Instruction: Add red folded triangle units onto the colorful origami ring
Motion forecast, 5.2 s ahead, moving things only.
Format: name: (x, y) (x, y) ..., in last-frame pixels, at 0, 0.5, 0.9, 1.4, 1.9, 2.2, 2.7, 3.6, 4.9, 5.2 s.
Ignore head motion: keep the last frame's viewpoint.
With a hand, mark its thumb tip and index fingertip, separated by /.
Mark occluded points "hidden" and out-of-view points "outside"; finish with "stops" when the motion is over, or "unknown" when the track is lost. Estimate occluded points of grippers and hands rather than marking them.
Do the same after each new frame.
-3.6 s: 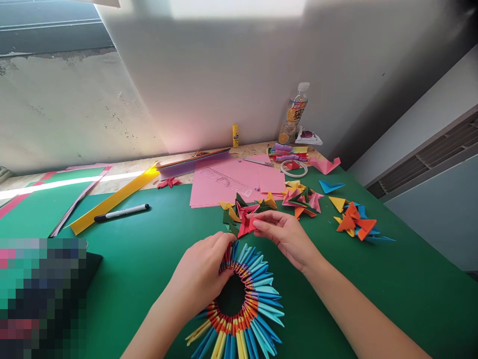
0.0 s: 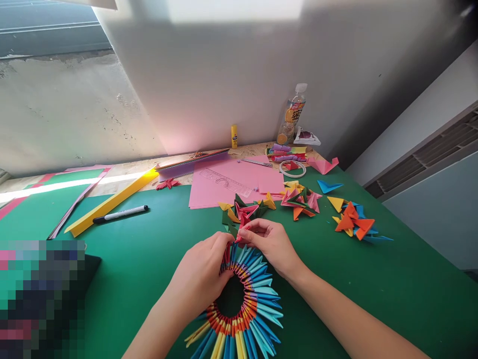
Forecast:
right hand: (238, 232)/(244, 232) (238, 232)/(242, 233) (239, 232)/(244, 234) (240, 230)/(245, 236) (239, 231)/(245, 237) (239, 233)/(242, 233) (239, 233)/(241, 233) (236, 239)/(242, 231) (235, 250)/(242, 245) (235, 251)/(242, 246)

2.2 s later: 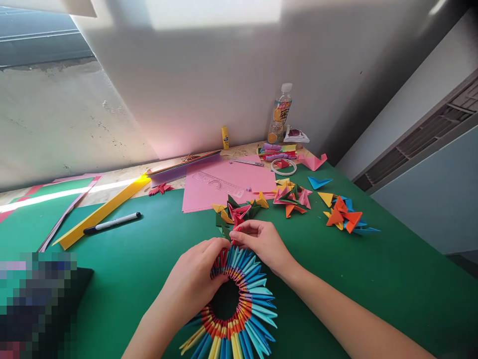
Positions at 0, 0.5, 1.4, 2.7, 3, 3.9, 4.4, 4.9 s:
red folded triangle unit: (234, 241) (234, 242) (232, 240) (229, 247) (228, 248) (228, 250) stops
right hand: (229, 235)/(234, 235) (230, 235)/(233, 235) (228, 242)/(234, 232) (227, 252)/(235, 247) (227, 253)/(235, 248) (228, 255)/(234, 250) (230, 258)/(236, 252) (226, 252)/(230, 251)

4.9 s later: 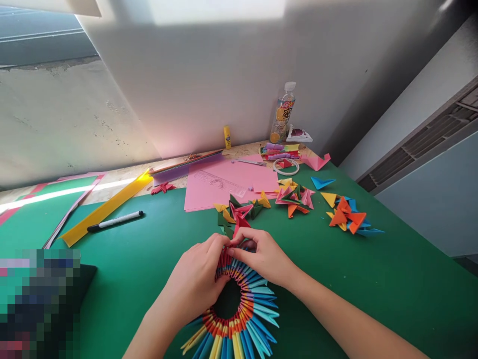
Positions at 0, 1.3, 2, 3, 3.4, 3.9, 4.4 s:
red folded triangle unit: hidden (237, 225) (241, 227) (233, 241) (240, 241) (255, 214) (248, 215)
red folded triangle unit: hidden hidden (239, 228) (230, 243) (230, 241) (209, 228) (225, 239)
left hand: (224, 272)/(231, 252) (223, 268)/(236, 250) (223, 268)/(236, 248) (229, 252)/(226, 242) (220, 246)/(225, 247) (200, 234)/(204, 234) (213, 239)/(215, 226)
right hand: (228, 251)/(232, 250) (244, 235)/(237, 238) (241, 235)/(241, 226) (240, 239)/(227, 239) (237, 243)/(223, 239) (254, 214)/(247, 202) (246, 221)/(247, 211)

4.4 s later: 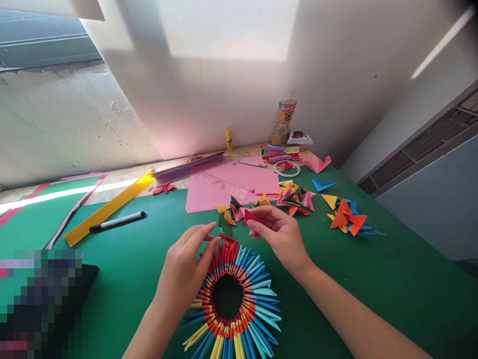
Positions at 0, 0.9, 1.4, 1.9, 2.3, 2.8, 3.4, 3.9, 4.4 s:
red folded triangle unit: (250, 216) (239, 226) (242, 226) (244, 230) (244, 232) (240, 237) (239, 241) stops
left hand: (216, 239)/(218, 227) (231, 259)/(234, 240) (227, 272)/(246, 246) (228, 270)/(245, 255) (230, 267)/(243, 258) (231, 272)/(243, 257) (234, 271)/(239, 260) stops
right hand: (248, 222)/(249, 212) (249, 222)/(250, 222) (244, 226)/(244, 220) (247, 218)/(246, 212) (246, 222)/(244, 214) (241, 229)/(242, 227) (239, 234)/(240, 233) stops

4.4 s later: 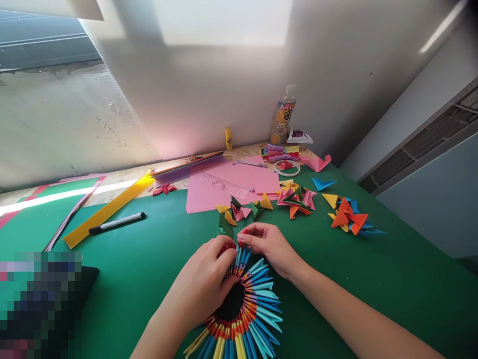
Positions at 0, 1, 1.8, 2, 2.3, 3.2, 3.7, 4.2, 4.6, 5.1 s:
red folded triangle unit: (240, 243) (240, 244) (238, 245) (238, 246) (238, 248) (236, 257) (236, 257) hidden hidden hidden
left hand: (234, 273)/(238, 263) (233, 272)/(240, 261) (233, 272)/(239, 261) (233, 273)/(241, 259) (233, 271)/(240, 259) (233, 273)/(241, 255) (230, 275)/(239, 257) (224, 274)/(238, 244) stops
right hand: (238, 235)/(241, 236) (237, 237)/(238, 239) (235, 248)/(239, 245) (234, 253)/(239, 246) (234, 253)/(238, 246) (239, 238)/(237, 238) (236, 244)/(234, 245) (244, 227)/(242, 225) (248, 226)/(247, 229) (249, 224)/(248, 222)

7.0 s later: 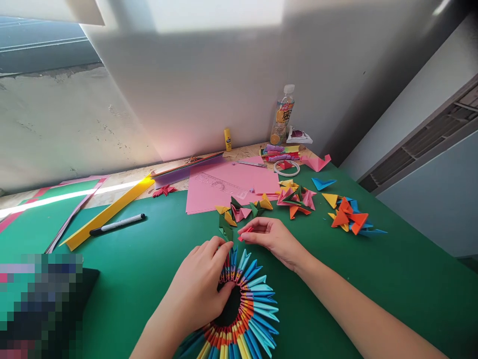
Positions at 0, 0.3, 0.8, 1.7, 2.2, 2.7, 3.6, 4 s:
red folded triangle unit: (243, 235) (242, 236) (239, 240) (239, 242) (239, 242) (239, 242) (237, 245) (237, 245)
left hand: (230, 278)/(235, 248) (230, 278)/(236, 248) (230, 279)/(237, 249) (229, 278)/(235, 257) stops
right hand: (241, 237)/(242, 232) (239, 234)/(240, 230) (237, 234)/(241, 234) (237, 235)/(240, 235) (237, 235)/(242, 235) (237, 236)/(240, 235) (232, 246)/(237, 243) (232, 251)/(235, 244)

